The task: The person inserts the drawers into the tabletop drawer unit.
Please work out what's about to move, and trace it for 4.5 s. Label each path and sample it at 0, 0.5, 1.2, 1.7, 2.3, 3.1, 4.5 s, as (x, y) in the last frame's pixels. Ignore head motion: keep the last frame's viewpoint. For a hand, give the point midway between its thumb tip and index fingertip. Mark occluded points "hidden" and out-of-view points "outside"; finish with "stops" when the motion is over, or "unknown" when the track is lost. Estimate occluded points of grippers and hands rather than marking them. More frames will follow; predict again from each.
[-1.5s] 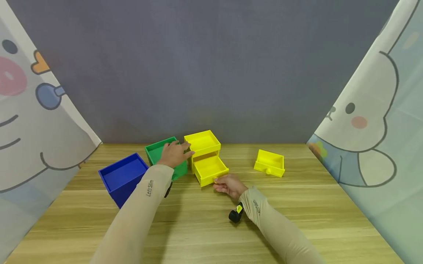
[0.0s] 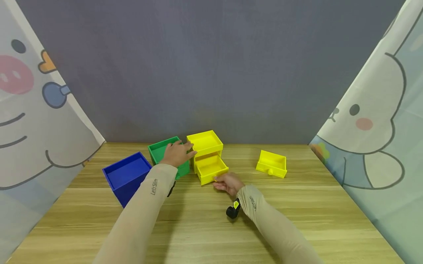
right hand: (213, 181) (211, 180) (210, 178) (209, 177) (211, 179) (210, 174) (208, 169)

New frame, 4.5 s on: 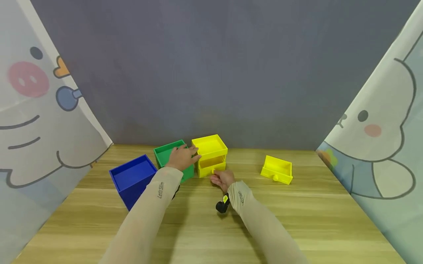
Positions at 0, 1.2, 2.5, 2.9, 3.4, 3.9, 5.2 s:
yellow plastic drawer: (277, 169) (277, 169) (275, 168) (271, 170) (262, 171) (248, 172) (230, 174)
right hand: (212, 173) (248, 178) (274, 180) (268, 183) (262, 185) (252, 186) (234, 189)

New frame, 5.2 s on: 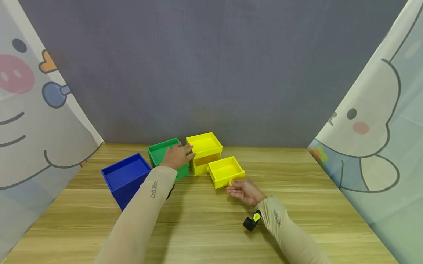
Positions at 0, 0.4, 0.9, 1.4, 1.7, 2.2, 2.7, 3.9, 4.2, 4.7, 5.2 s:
yellow plastic drawer: (225, 172) (222, 173) (217, 171) (213, 168) (213, 167) (213, 167) (213, 167) (213, 166) stops
right hand: (230, 187) (225, 189) (220, 187) (215, 184) (215, 182) (215, 182) (216, 182) (214, 179) (214, 178) (213, 177) (212, 175)

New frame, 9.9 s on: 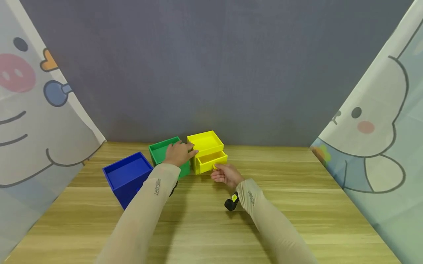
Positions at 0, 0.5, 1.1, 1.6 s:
right hand: (211, 171) (209, 167) (207, 164) (206, 163)

